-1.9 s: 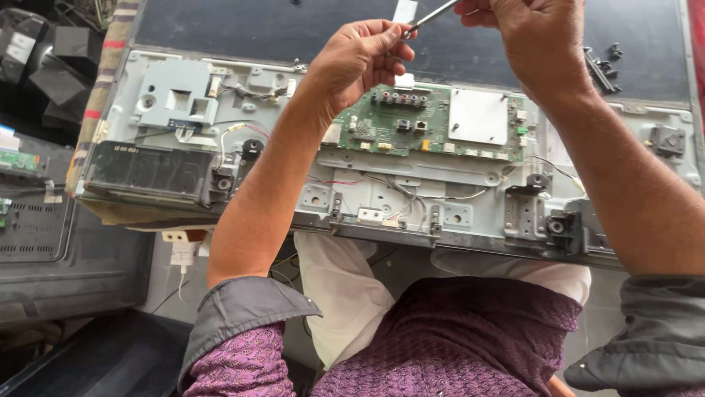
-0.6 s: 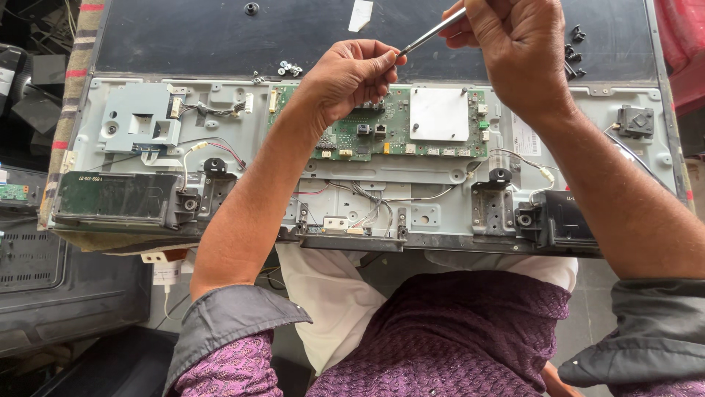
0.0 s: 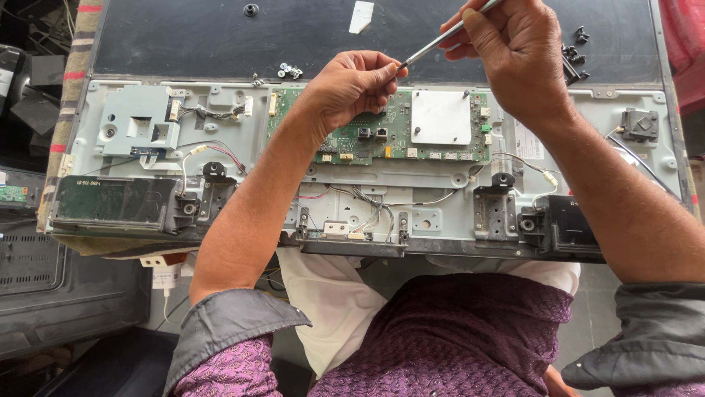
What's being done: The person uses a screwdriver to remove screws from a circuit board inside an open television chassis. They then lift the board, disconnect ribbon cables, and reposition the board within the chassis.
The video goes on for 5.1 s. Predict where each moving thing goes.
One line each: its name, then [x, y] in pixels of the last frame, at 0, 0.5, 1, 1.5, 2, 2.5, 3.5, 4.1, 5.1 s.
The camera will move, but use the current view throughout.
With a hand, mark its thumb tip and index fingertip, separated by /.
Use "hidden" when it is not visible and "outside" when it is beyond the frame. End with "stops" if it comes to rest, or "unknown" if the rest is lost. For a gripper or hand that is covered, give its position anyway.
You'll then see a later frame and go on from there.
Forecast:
orange-handled screwdriver: [454, 30] [460, 34] [449, 34] [427, 37] [425, 35] [427, 27] [425, 41] [426, 39] [428, 36]
left hand: [397, 66]/[402, 74] [395, 70]/[400, 78] [398, 72]/[404, 83] [376, 49]/[387, 52] [408, 68]/[409, 70] [424, 66]/[423, 65] [396, 65]/[406, 57] [385, 44]/[389, 56] [376, 37]/[385, 49]
right hand: [471, 15]/[461, 24] [469, 28]/[462, 33] [460, 23]/[456, 27] [421, 39]/[427, 38] [415, 39]/[425, 39] [415, 34]/[410, 38] [419, 39]/[422, 41] [409, 39]/[410, 50] [409, 40]/[409, 49]

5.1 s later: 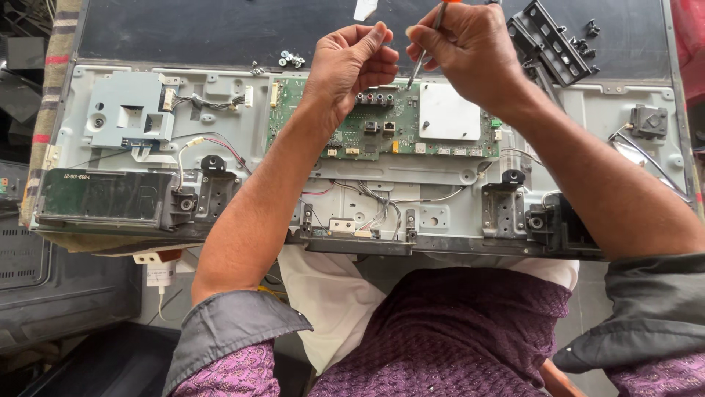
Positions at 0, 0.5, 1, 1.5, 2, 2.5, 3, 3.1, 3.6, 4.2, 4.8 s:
orange-handled screwdriver: [434, 26] [433, 25] [445, 21] [442, 7] [456, 8] [522, 24] [526, 17] [524, 11] [527, 7] [532, 5] [533, 9]
left hand: [379, 27]/[388, 39] [376, 31]/[385, 32] [379, 27]/[387, 36] [393, 31]/[402, 47] [404, 31]/[412, 49] [450, 65]/[457, 57] [463, 72]/[468, 69] [474, 71]/[475, 69] [492, 72]/[487, 77] [501, 61]/[501, 63] [502, 59]/[502, 61]
right hand: [414, 30]/[414, 40] [416, 35]/[417, 44] [427, 32]/[424, 39] outside outside/[454, 4] [518, 3]/[512, 18] [507, 17]/[506, 28] [501, 20]/[504, 34] [510, 13]/[516, 21] [516, 14]/[517, 15] [515, 9]/[524, 14]

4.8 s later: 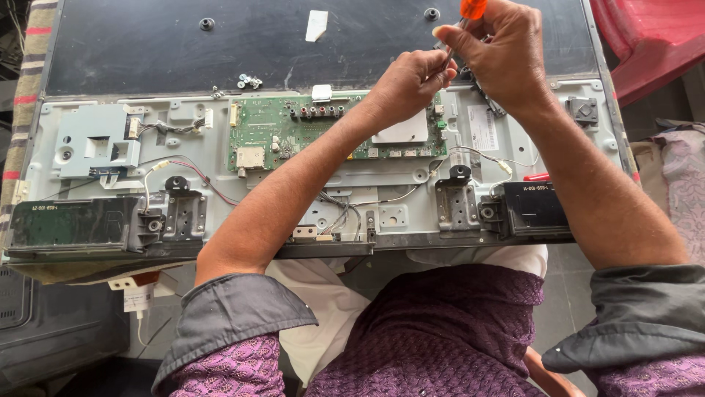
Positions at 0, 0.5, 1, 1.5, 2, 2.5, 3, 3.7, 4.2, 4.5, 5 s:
orange-handled screwdriver: [463, 25] [469, 25] [467, 23] [471, 25] [468, 35] [463, 43] [483, 47] [354, 41] [347, 40] [351, 40] [340, 41]
left hand: [448, 70]/[449, 72] [448, 74]/[448, 78] [451, 73]/[449, 81] [451, 73]/[442, 87] [452, 78]/[447, 89] [452, 81]/[448, 86] [321, 59]/[324, 56] [234, 98]/[243, 92] [237, 91]/[237, 92] [236, 89]/[236, 88] [169, 55]/[175, 56]
right hand: [446, 27]/[456, 30] [454, 33]/[448, 37] [457, 35]/[451, 39] [448, 27]/[452, 28] outside/[467, 12] [472, 17]/[468, 28] [489, 11]/[485, 20] outside/[360, 12] [348, 12]/[342, 28] [352, 17]/[344, 27] [347, 8]/[340, 22]

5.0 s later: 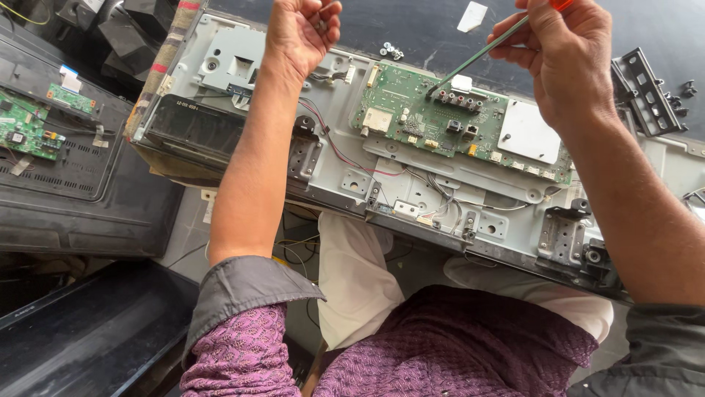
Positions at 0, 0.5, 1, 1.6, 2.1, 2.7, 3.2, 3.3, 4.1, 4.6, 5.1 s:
orange-handled screwdriver: [511, 31] [514, 34] [507, 34] [519, 32] [533, 40] [601, 66] [679, 117] [676, 126] [625, 122] [636, 122] [641, 123]
left hand: outside/[323, 1] [354, 62]/[347, 55] [355, 28]/[364, 33] [410, 78]/[417, 85] [424, 79]/[432, 96] [462, 98]/[475, 118] [488, 154]/[487, 126] [491, 166]/[488, 130] [576, 167]/[565, 161] [575, 162]/[554, 162] [584, 160]/[569, 162]
right hand: outside/[520, 12] [543, 3]/[524, 12] [548, 11]/[524, 20] [557, 8]/[530, 23] [571, 16]/[543, 26] [562, 71]/[554, 78] [637, 123]/[632, 132] [633, 132]/[629, 138] [599, 133]/[601, 141] [605, 121]/[602, 126] [611, 127]/[612, 127]

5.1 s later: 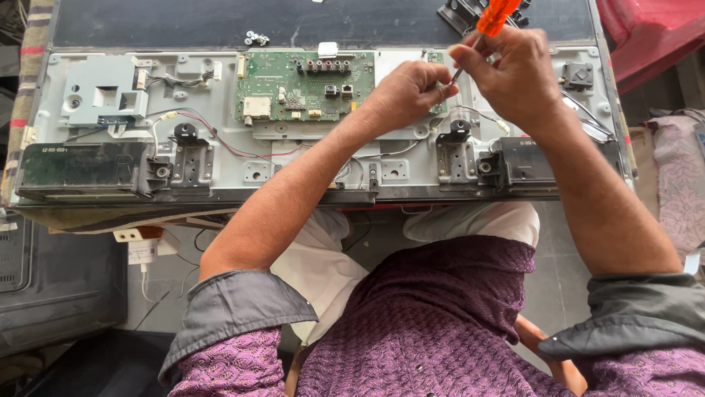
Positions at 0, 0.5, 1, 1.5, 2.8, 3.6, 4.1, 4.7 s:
orange-handled screwdriver: [480, 40] [483, 40] [475, 39] [477, 37] [482, 32] [479, 34] outside outside
left hand: [458, 89]/[449, 95] [457, 90]/[451, 96] [454, 91]/[448, 94] [454, 90]/[450, 96] [368, 38]/[381, 19] [365, 7]/[372, 16] [380, 25]/[393, 27] [386, 14]/[398, 29]
right hand: [459, 51]/[462, 52] [461, 52]/[460, 55] [456, 53]/[458, 57] [459, 51]/[457, 56] [479, 12]/[482, 6] [462, 51]/[454, 45] outside outside

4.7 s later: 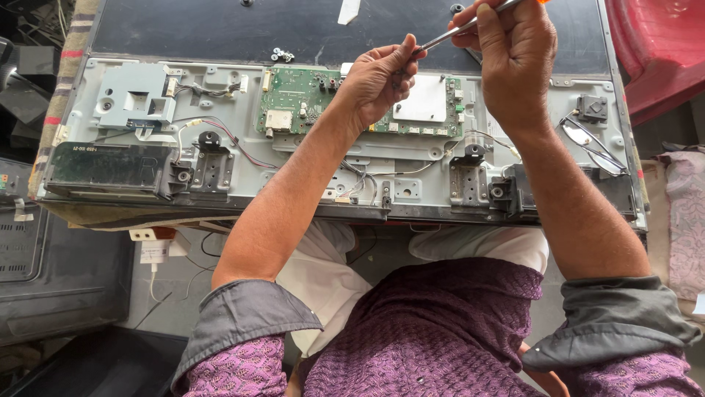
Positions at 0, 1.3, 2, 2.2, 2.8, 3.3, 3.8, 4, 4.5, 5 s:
orange-handled screwdriver: [490, 13] [442, 62] [440, 67] [443, 68] [442, 61] [444, 51] [467, 56] [468, 60] [467, 61] [465, 54]
left hand: [408, 41]/[418, 55] [380, 60]/[390, 32] [372, 30]/[387, 28] [365, 19]/[381, 21] [255, 85]/[259, 91] [263, 105]/[267, 112] [264, 83]/[274, 94] [240, 63]/[258, 67] [249, 66]/[253, 62] [249, 65]/[257, 61]
right hand: [486, 8]/[481, 9] [424, 80]/[425, 81] [418, 81]/[415, 84] [417, 83]/[418, 81] [418, 76]/[414, 82] [427, 67]/[425, 70] [441, 65]/[436, 69] [444, 69]/[435, 76] [455, 66]/[448, 47] [474, 43]/[468, 34]

